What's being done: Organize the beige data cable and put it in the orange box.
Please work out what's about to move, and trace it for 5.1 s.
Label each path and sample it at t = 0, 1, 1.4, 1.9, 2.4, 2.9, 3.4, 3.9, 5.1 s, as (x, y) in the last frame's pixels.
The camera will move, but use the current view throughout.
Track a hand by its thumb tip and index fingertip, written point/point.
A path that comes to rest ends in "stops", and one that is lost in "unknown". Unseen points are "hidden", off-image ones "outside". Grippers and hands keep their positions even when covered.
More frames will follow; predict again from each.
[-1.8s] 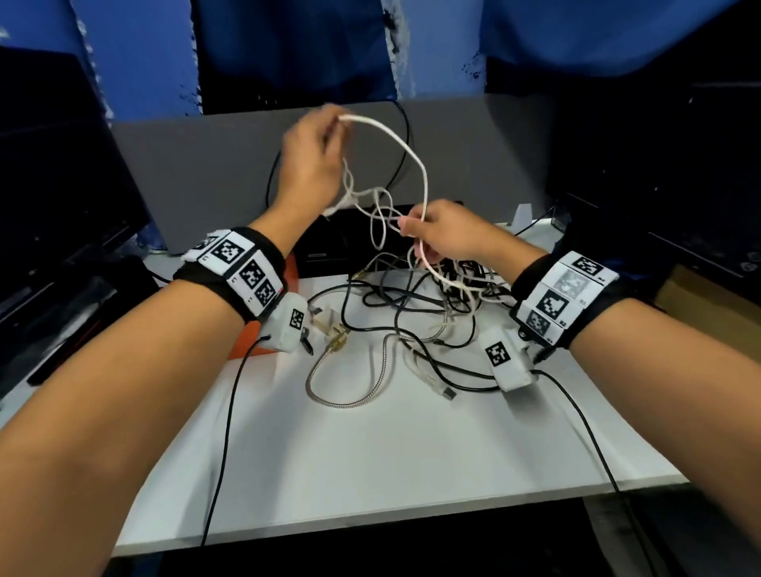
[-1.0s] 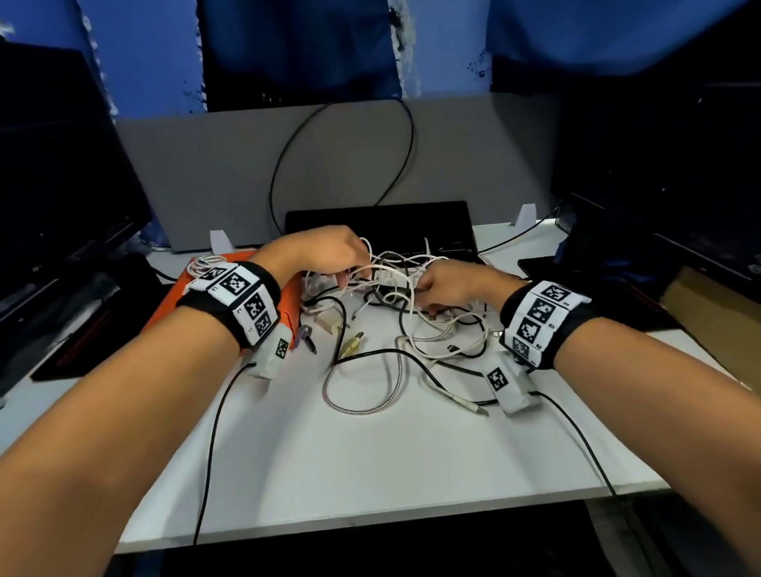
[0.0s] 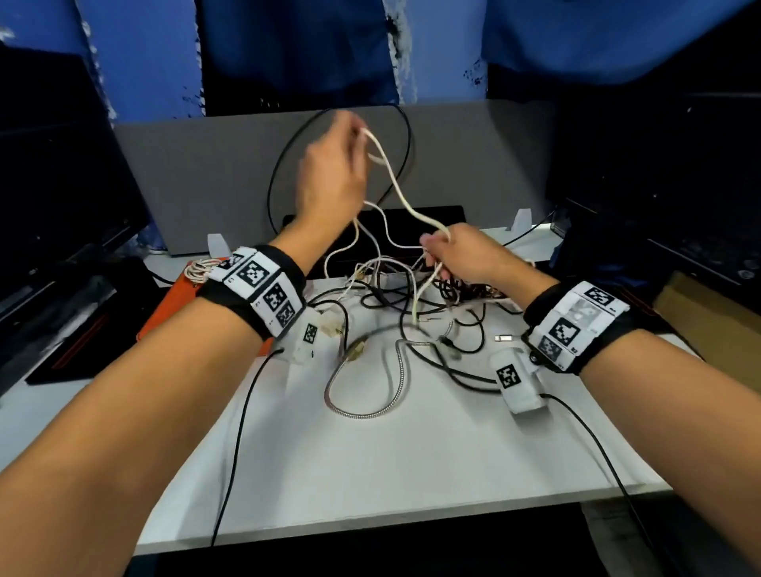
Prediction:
beige data cable: (398, 196) (446, 169) (458, 173) (447, 160) (464, 171) (450, 173) (478, 145) (478, 150) (410, 209)
tangle of black and white cables: (416, 297) (416, 297) (416, 297) (422, 287) (416, 280) (416, 289) (418, 283) (421, 292) (421, 292)
left hand: (359, 137)/(361, 137) (396, 133)/(386, 111) (419, 209)/(409, 207) (389, 234)/(378, 262) (358, 190)/(367, 207) (413, 182)/(408, 183) (327, 240)/(327, 252) (360, 188)/(357, 205) (355, 235)/(352, 254)
right hand: (424, 236)/(433, 267) (410, 130)/(406, 151) (402, 114)/(398, 135) (427, 64)/(413, 89) (451, 121)/(442, 122) (431, 120)/(418, 116) (490, 47)/(471, 63) (485, 64)/(470, 74) (451, 190)/(442, 208)

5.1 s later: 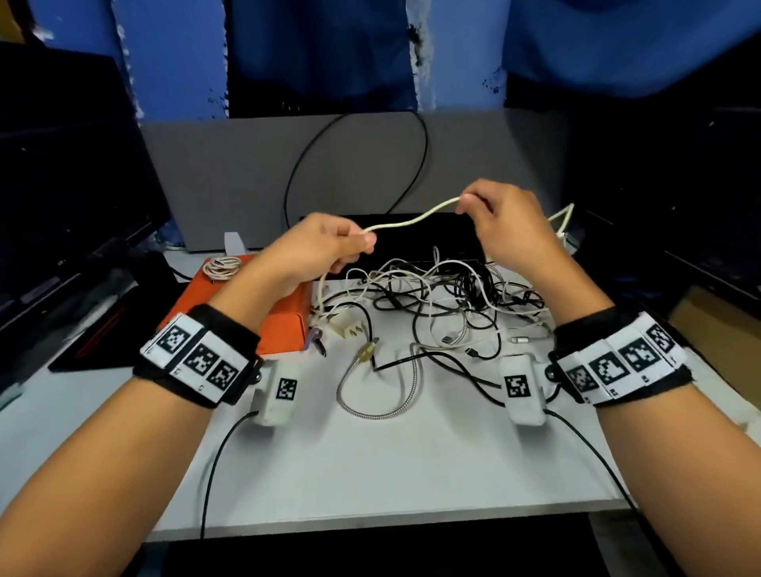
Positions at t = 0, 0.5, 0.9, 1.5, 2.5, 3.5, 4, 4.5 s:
beige data cable: (428, 214) (372, 265) (346, 262) (370, 249) (352, 254) (366, 255) (367, 271) (344, 247)
left hand: (374, 238)/(369, 256) (368, 250)/(377, 283) (337, 233)/(355, 232) (356, 245)/(375, 277) (335, 225)/(358, 240) (357, 235)/(377, 258) (366, 242)/(390, 281) (337, 225)/(369, 221)
right hand: (469, 196)/(460, 214) (387, 275)/(360, 254) (380, 289)/(381, 303) (394, 238)/(384, 263) (366, 315)/(399, 333) (399, 287)/(405, 291) (388, 240)/(395, 270) (363, 299)/(357, 305)

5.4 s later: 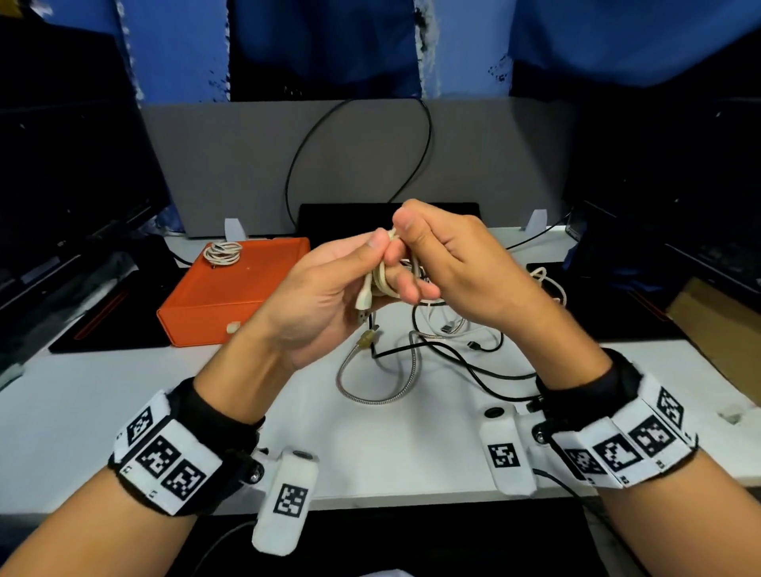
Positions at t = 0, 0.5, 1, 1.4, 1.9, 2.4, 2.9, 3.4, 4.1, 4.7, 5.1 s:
beige data cable: (380, 271) (325, 221) (374, 239) (371, 233) (365, 231) (377, 255) (346, 216) (367, 248) (378, 248) (389, 263) (384, 250)
left hand: (382, 237)/(400, 265) (316, 197)/(347, 197) (363, 234)/(387, 254) (358, 216)/(380, 230) (373, 246)/(375, 258) (375, 259)/(393, 278) (329, 199)/(348, 207) (369, 247)/(372, 271) (370, 227)/(385, 251) (391, 243)/(385, 273) (378, 230)/(384, 265)
right hand: (392, 215)/(393, 262) (356, 305)/(378, 322) (396, 219)/(380, 228) (400, 215)/(375, 218) (366, 284)/(380, 305) (398, 228)/(375, 240) (387, 242)/(364, 195) (379, 244)/(391, 246) (390, 215)/(383, 254) (387, 219)/(407, 256) (392, 221)/(405, 261)

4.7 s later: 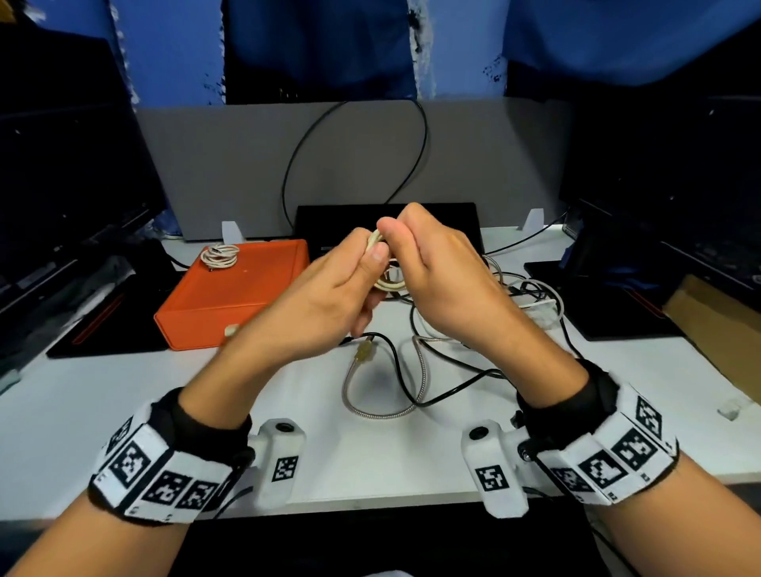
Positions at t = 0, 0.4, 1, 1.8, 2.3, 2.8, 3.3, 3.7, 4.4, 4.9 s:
beige data cable: (385, 264) (380, 251) (374, 263) (372, 277) (384, 250) (379, 245) (382, 237) (382, 238) (360, 248) (374, 254)
left hand: (387, 244)/(381, 274) (373, 231)/(380, 266) (370, 249)/(364, 255) (370, 270)/(389, 259) (387, 230)/(392, 246) (366, 226)/(380, 241) (366, 223)/(375, 218) (364, 224)/(369, 189) (348, 226)/(357, 237) (389, 294)/(377, 226)
right hand: (382, 220)/(403, 257) (388, 222)/(401, 262) (374, 236)/(396, 272) (362, 250)/(375, 287) (385, 218)/(397, 263) (395, 229)/(379, 233) (386, 232)/(369, 219) (393, 220)/(376, 239) (381, 231)/(370, 250) (403, 220)/(405, 258)

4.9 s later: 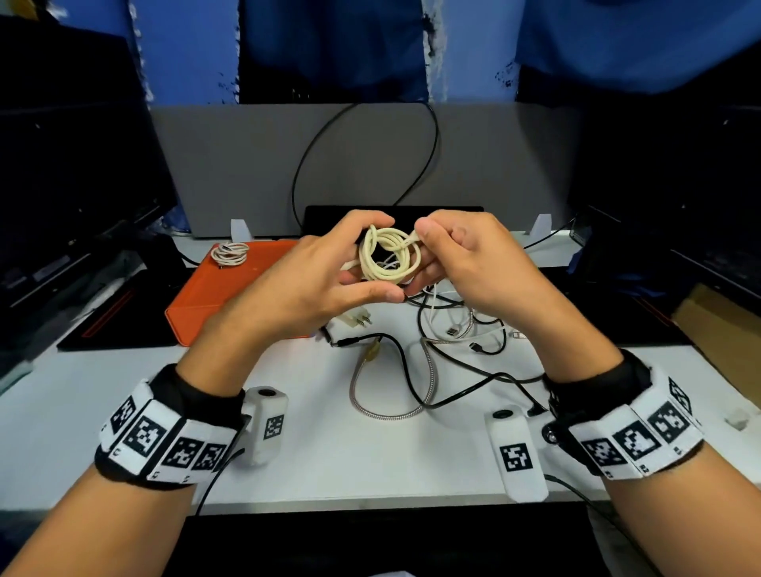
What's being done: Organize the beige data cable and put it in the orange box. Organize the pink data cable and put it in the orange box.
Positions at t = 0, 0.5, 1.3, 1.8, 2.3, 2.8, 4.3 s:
beige data cable: (389, 255) (393, 241) (373, 241) (379, 250) (285, 196) (275, 245) hidden
pink braided data cable: (395, 415) (395, 415) (395, 415) (395, 415) (395, 415) (395, 415) (395, 233)
tangle of black and white cables: (454, 313) (454, 313) (454, 313) (454, 313) (454, 313) (454, 313) (451, 281)
left hand: (403, 294)/(392, 228) (401, 272)/(381, 207) (385, 251)/(369, 226) (372, 226)/(377, 245) (285, 189)/(277, 185) (276, 238)/(266, 234) (354, 189)/(373, 199)
right hand: (419, 222)/(418, 259) (429, 213)/(415, 245) (424, 216)/(404, 246) (417, 229)/(403, 254) (410, 292)/(417, 303) (420, 343)/(426, 329) (484, 298)/(483, 278)

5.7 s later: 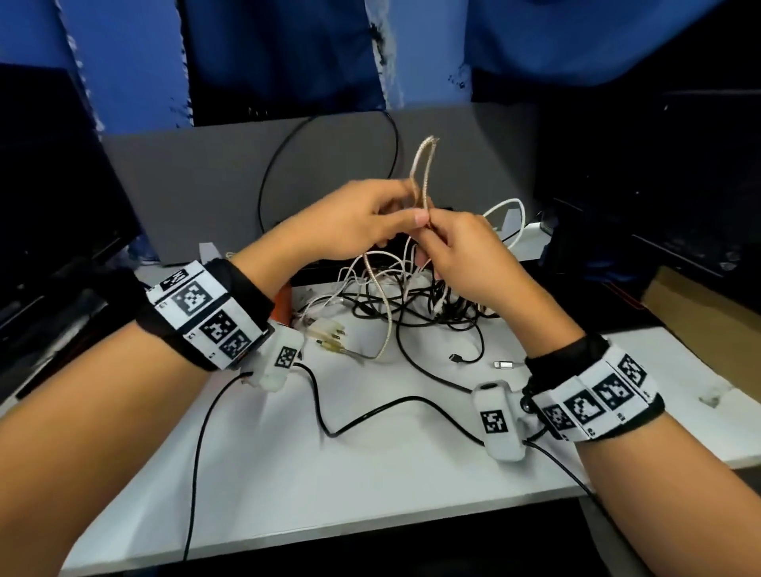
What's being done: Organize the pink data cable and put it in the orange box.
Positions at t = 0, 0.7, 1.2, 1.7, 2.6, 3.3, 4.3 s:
pink braided data cable: (419, 190) (327, 103) (277, 67) (401, 15) (490, 177) (461, 200) (317, 299)
left hand: (423, 213)/(426, 214) (275, 16)/(279, 33) outside/(214, 17) (307, 126)/(320, 129) (389, 287)/(385, 306) (346, 267)/(359, 273) (316, 234)/(340, 229)
right hand: (419, 229)/(419, 253) (425, 281)/(430, 284) (397, 305)/(388, 279) (459, 206)/(457, 219) (460, 172)/(438, 193) (439, 192)/(418, 211) (341, 319)/(338, 322)

